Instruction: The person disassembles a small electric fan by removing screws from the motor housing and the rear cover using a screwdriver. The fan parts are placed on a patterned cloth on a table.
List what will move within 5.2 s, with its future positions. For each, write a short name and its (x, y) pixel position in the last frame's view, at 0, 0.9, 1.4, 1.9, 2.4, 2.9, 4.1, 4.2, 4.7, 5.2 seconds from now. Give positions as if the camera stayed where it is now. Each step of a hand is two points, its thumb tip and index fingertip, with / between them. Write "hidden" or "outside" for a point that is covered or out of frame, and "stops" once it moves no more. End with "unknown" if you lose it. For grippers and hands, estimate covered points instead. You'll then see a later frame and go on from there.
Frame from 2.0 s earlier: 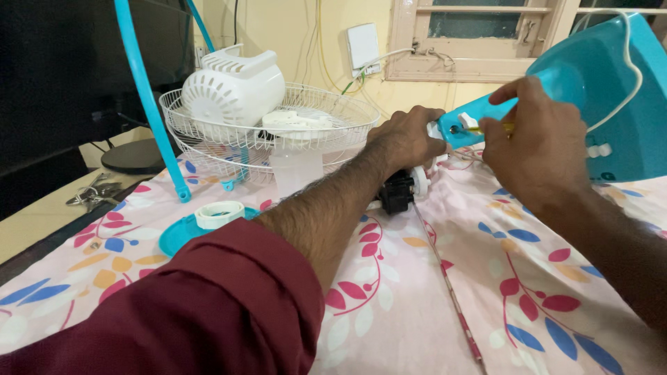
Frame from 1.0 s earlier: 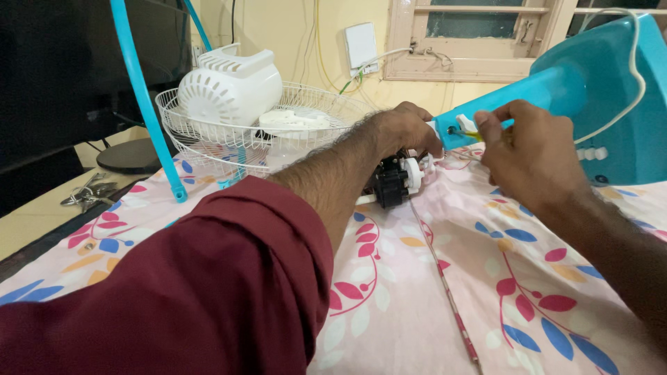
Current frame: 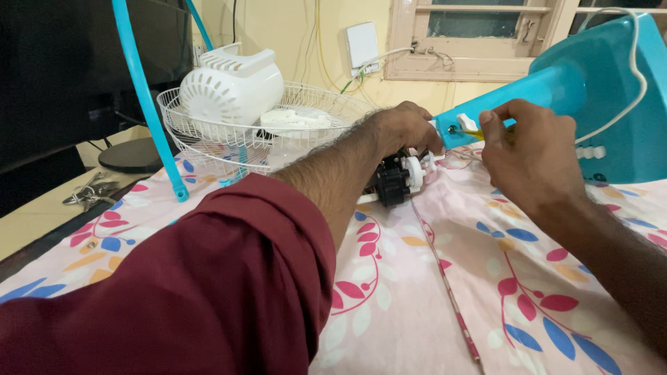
yellow-handled screwdriver: (477, 132) (476, 131) (473, 132) (475, 131) (505, 132) (526, 151) hidden hidden hidden (482, 133)
teal fan stand with motor: (537, 90) (533, 88) (531, 91) (533, 88) (534, 85) (530, 95) (520, 60) (521, 64) (536, 94) (533, 95)
left hand: (438, 155)/(433, 136) (448, 146)/(426, 142) (451, 147)/(428, 149) (450, 146)/(428, 148) (441, 154)/(432, 137) (455, 145)/(427, 115) (448, 120)/(430, 109) (452, 122)/(427, 105) (458, 138)/(435, 112) (458, 143)/(444, 125)
right hand: (484, 123)/(492, 130) (476, 133)/(491, 119) (481, 130)/(489, 133) (480, 133)/(488, 120) (477, 129)/(487, 116) (491, 143)/(502, 134) (412, 164)/(403, 161) (419, 163)/(413, 155) (459, 178)/(474, 187) (486, 143)/(471, 151)

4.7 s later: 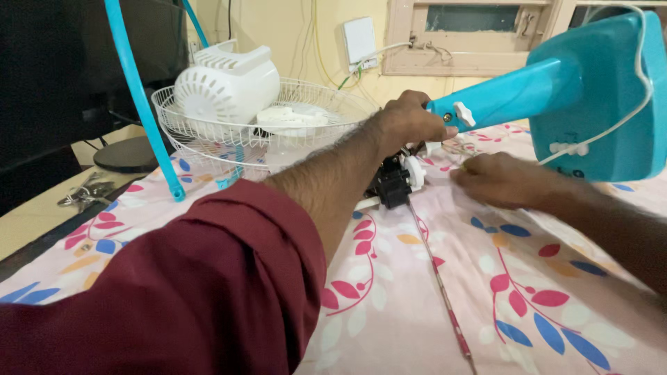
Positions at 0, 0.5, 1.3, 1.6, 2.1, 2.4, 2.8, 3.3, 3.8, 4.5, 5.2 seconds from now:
yellow-handled screwdriver: hidden (473, 130) (472, 132) (476, 131) (501, 136) (494, 128) (499, 129) (486, 139) (494, 136) (475, 137) (474, 138)
teal fan stand with motor: (526, 91) (523, 92) (526, 92) (534, 92) (533, 85) (533, 81) (542, 84) (542, 85) (541, 88) stops
left hand: (450, 136)/(427, 109) (449, 141)/(436, 123) (441, 139)/(439, 127) (448, 134)/(436, 122) (442, 133)/(426, 115) (442, 132)/(435, 123) (448, 136)/(439, 130) (449, 140)/(441, 123) (444, 144)/(444, 119) (443, 143)/(430, 122) (446, 142)/(432, 122)
right hand: (451, 175)/(466, 184) (478, 141)/(462, 148) (483, 134)/(479, 142) (485, 138)/(487, 134) (475, 123)/(479, 126) (475, 122)/(481, 115) (485, 130)/(485, 120) (480, 148)/(488, 127) (468, 148)/(473, 151) (481, 144)/(475, 159) (475, 146)/(475, 158)

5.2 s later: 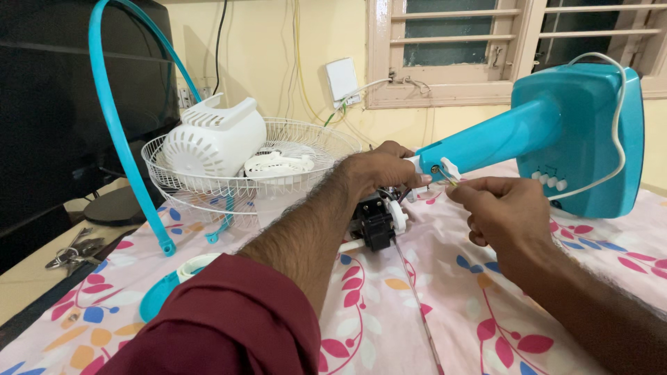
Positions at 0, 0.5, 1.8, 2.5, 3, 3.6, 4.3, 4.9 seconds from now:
yellow-handled screwdriver: (452, 181) (448, 178) (466, 186) (452, 176) (452, 175) (465, 184) (455, 179) (463, 187)
right hand: (454, 190)/(456, 199) (456, 186)/(462, 182) (454, 188)/(452, 176) (455, 179)/(465, 173) (457, 185)/(465, 174) (459, 187)/(458, 205) (456, 190)/(464, 199) (450, 200)/(453, 208)

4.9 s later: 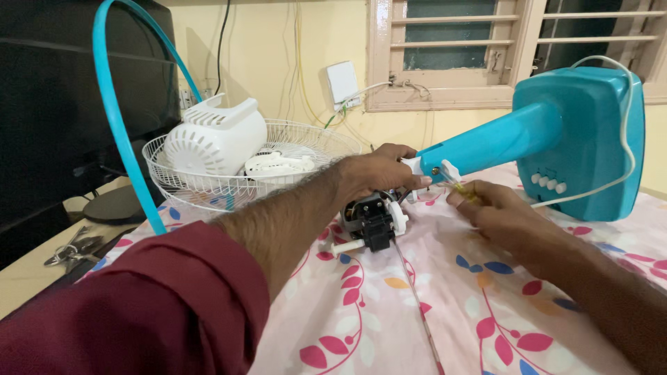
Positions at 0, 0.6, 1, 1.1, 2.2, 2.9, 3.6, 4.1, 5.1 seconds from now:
yellow-handled screwdriver: (461, 189) (490, 193) (485, 199) (475, 207) (491, 187) (499, 195) (495, 200) (492, 208) (488, 200)
left hand: (427, 183)/(413, 158) (425, 181)/(416, 163) (425, 182)/(416, 165) (424, 182)/(415, 166) (425, 192)/(420, 161) stops
right hand: (448, 200)/(450, 209) (438, 191)/(433, 178) (433, 192)/(431, 175) (433, 190)/(432, 176) (431, 173)/(439, 177) (438, 176)/(440, 181) (438, 182)/(441, 188) (433, 173)/(441, 182) (437, 172)/(440, 178)

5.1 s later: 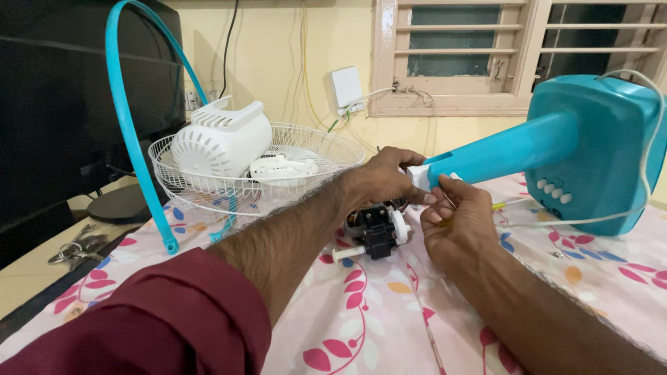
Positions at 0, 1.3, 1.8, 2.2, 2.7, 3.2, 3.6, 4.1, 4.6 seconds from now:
yellow-handled screwdriver: (496, 207) (584, 182) (578, 217) (479, 227) (446, 198) (520, 202) (552, 189) (511, 195) (548, 169)
teal fan stand with motor: (525, 145) (524, 144) (524, 144) (517, 145) (503, 142) (506, 139) (508, 142) (514, 140) (518, 141)
left hand: (432, 202)/(424, 164) (434, 203)/(426, 168) (436, 203)/(425, 168) (431, 192)/(431, 176) (424, 178)/(418, 186) (424, 178)/(417, 177) (427, 180)/(416, 174) (426, 189)/(423, 176) (421, 184)/(419, 181)
right hand: (445, 178)/(449, 184) (522, 224)/(537, 218) (555, 240)/(571, 241) (481, 209)/(459, 209) (451, 183)/(436, 175) (518, 223)/(512, 233) (549, 210)/(547, 212) (505, 148)/(501, 164) (490, 137)/(498, 148)

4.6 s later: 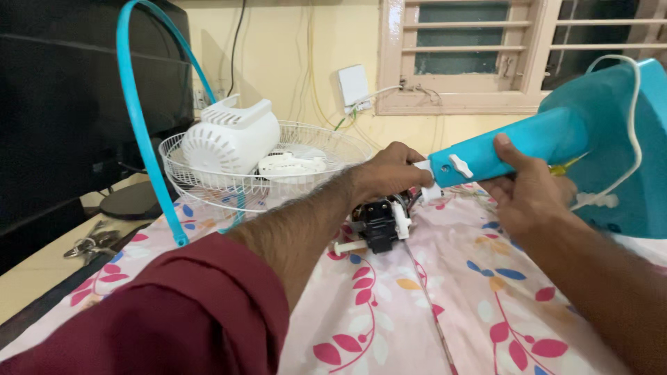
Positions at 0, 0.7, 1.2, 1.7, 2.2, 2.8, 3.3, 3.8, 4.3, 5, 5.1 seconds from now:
yellow-handled screwdriver: (559, 169) (559, 164) (560, 163) (559, 168) (551, 152) hidden hidden hidden (517, 202) (466, 147) (465, 148)
teal fan stand with motor: (528, 140) (524, 138) (524, 136) (526, 140) (516, 149) (526, 156) (518, 148) (524, 159) (518, 163) (530, 162) (529, 163)
left hand: (428, 183)/(426, 180) (427, 180)/(422, 178) (428, 180)/(419, 171) (425, 198)/(400, 216) (397, 237)/(386, 206) (402, 210)/(394, 189) (395, 206)/(392, 201) (404, 225)/(387, 192) (415, 228)/(405, 210) (425, 200)/(411, 199) (426, 202)/(425, 193)
right hand: (500, 135)/(507, 147) (505, 141)/(513, 153) (502, 138)/(514, 153) (499, 136)/(511, 155) (487, 138)/(529, 172) (493, 141)/(497, 161) (483, 140)/(484, 155) (493, 146)/(497, 179) (480, 168)/(487, 190) (447, 172)/(441, 164) (446, 171)/(437, 166)

